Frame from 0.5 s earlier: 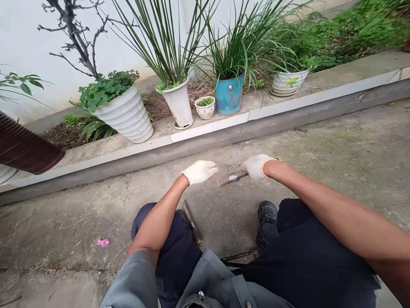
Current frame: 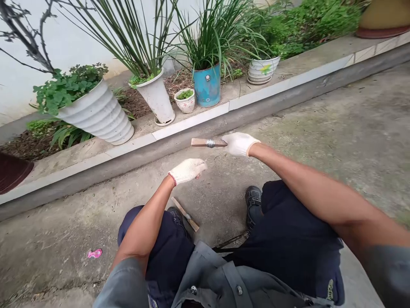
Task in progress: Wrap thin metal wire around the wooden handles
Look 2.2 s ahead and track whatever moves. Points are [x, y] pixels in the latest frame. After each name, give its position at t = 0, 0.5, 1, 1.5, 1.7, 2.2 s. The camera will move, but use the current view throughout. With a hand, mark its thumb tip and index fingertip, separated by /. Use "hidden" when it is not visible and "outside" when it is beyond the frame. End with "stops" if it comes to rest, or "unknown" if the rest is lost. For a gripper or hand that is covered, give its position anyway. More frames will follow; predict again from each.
wooden-handled brush with metal wire wrap: [215, 143] [216, 171] [219, 153] [216, 155] [212, 145] [220, 170]
left hand: [207, 166]/[203, 174] [207, 167]/[203, 174] [209, 168]/[207, 175] [210, 164]/[206, 171] [210, 165]/[206, 174] [210, 179]/[206, 185]
right hand: [225, 151]/[225, 148] [230, 175]/[229, 173] [233, 155]/[228, 153] [223, 164]/[223, 162] [221, 151]/[222, 149] [233, 175]/[231, 173]

